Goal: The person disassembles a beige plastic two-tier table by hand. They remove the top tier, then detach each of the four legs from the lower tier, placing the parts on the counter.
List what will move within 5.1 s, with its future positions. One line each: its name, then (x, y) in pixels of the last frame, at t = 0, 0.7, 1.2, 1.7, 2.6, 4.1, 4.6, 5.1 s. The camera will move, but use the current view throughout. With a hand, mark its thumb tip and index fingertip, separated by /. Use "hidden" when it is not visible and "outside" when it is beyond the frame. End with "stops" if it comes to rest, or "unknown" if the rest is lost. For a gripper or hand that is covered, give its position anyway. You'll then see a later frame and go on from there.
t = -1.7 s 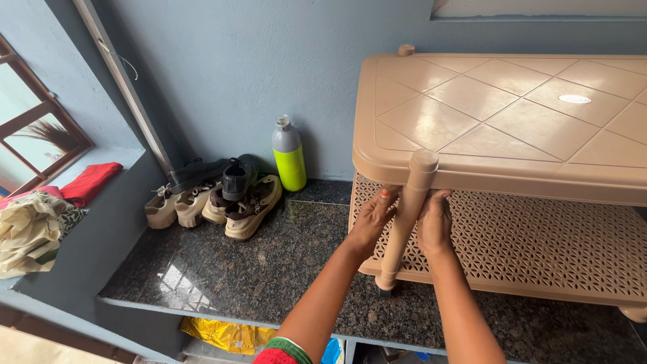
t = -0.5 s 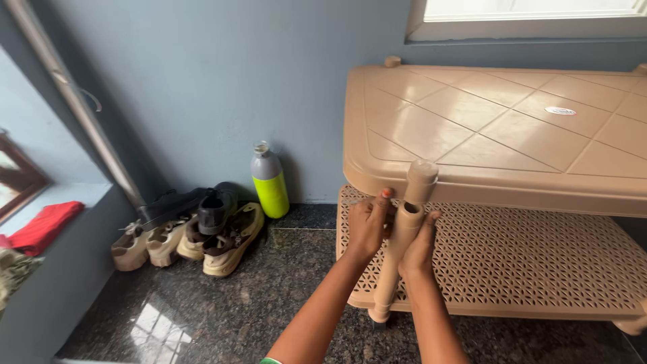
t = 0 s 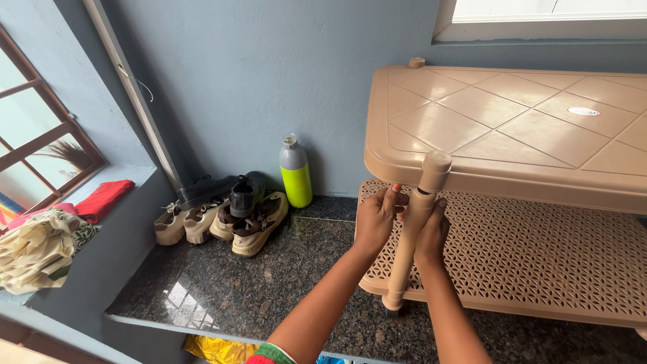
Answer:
beige plastic tabletop: (546, 123) (592, 130) stops
left hand: (397, 185)/(407, 200) (445, 188)/(441, 183) (471, 194)/(456, 138) (548, 217)/(526, 156) outside outside outside outside
right hand: (444, 200)/(410, 205) (473, 195)/(470, 197) (469, 196)/(494, 156) (550, 215)/(577, 169) outside outside outside outside

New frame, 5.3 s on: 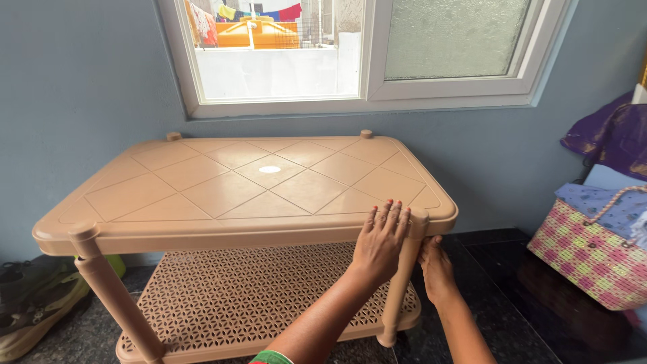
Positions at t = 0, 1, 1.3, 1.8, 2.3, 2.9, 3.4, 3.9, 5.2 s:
beige plastic tabletop: (263, 180) (266, 182) (265, 180) (264, 180) (263, 184) (271, 183) (269, 185) (277, 183) (386, 92)
left hand: (389, 246)/(405, 205) (403, 237)/(424, 203) (404, 230)/(426, 186) (400, 226)/(425, 191) (385, 229)/(412, 195) (302, 226)/(310, 203) (307, 228)/(311, 204) (297, 222)/(301, 205) (354, 65)/(350, 40)
right hand: (440, 237)/(419, 229) (443, 230)/(423, 218) (441, 231)/(414, 226) (449, 239)/(440, 234) (428, 231)/(449, 194) (358, 239)/(351, 205) (331, 227)/(325, 209) (331, 214)/(328, 206) (479, 28)/(473, 36)

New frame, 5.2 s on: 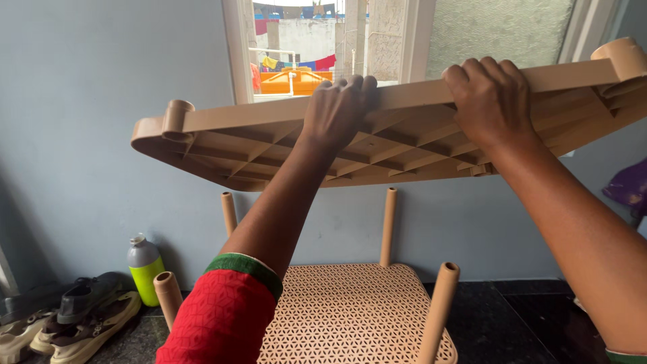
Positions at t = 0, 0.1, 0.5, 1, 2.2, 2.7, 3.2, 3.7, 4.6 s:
beige plastic tabletop: (394, 129) (410, 129) (509, 137) (589, 153) (508, 180) (508, 193) (501, 212) (508, 233) (513, 243)
left hand: (366, 108)/(362, 90) (386, 88)/(389, 77) (473, 92)/(492, 71) (549, 98)/(572, 79) (497, 131)/(499, 134) (503, 151)/(506, 152) (498, 175)/(501, 175) (502, 198)/(505, 196) (509, 223)/(513, 203)
right hand: (463, 78)/(457, 84) (499, 75)/(486, 75) (638, 81)/(619, 73) outside (576, 135)/(566, 128) (566, 153)/(556, 146) (550, 174)/(542, 169) (551, 195)/(543, 189) (548, 208)/(544, 203)

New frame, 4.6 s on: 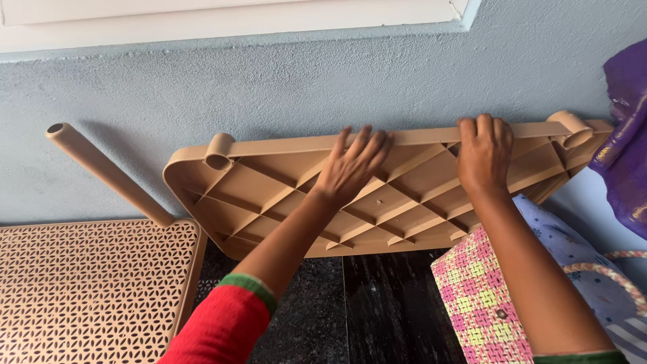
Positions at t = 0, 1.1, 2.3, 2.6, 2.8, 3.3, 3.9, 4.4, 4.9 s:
beige plastic tabletop: (386, 192) (401, 195) stops
left hand: (377, 168)/(392, 132) (324, 200)/(333, 150) (134, 261)/(79, 213) (63, 288)/outside outside outside outside outside outside
right hand: (468, 136)/(463, 126) (370, 187)/(385, 139) (169, 246)/(147, 186) (102, 261)/(57, 204) outside outside outside outside outside

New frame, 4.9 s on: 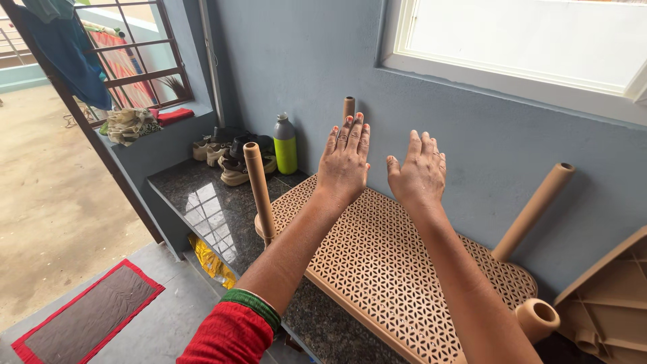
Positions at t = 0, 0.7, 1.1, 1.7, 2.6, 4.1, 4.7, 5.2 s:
beige plastic tube leg: (349, 109) (349, 109) (349, 109) (349, 109) (349, 109) (368, 157) (361, 146) (359, 144)
left hand: (367, 162)/(364, 123) (340, 133)/(338, 100) (332, 120)/(332, 88) (314, 105)/(317, 75) (318, 116)/(321, 92) (345, 205)/(353, 187) (364, 154)/(367, 145) (368, 149)/(370, 144)
right hand: (391, 159)/(417, 134) (356, 135)/(379, 115) (348, 126)/(368, 106) (336, 112)/(354, 92) (342, 103)/(356, 89) (351, 124)/(355, 124) (354, 118)/(361, 120) (350, 119)/(357, 117)

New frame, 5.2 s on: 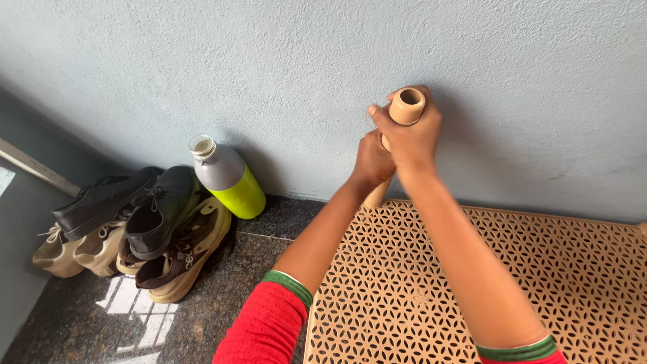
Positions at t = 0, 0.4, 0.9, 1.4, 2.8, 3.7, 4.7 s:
left hand: (412, 149)/(404, 133) (410, 135)/(391, 120) (415, 139)/(396, 117) (423, 151)/(411, 126) (421, 154)/(405, 124) (410, 144)/(401, 126) (404, 136)/(394, 114)
right hand: (372, 110)/(394, 103) (366, 124)/(385, 110) (369, 131)/(386, 115) (376, 125)/(398, 112) (377, 125)/(391, 110) (376, 126)/(394, 110) (370, 118)/(388, 107)

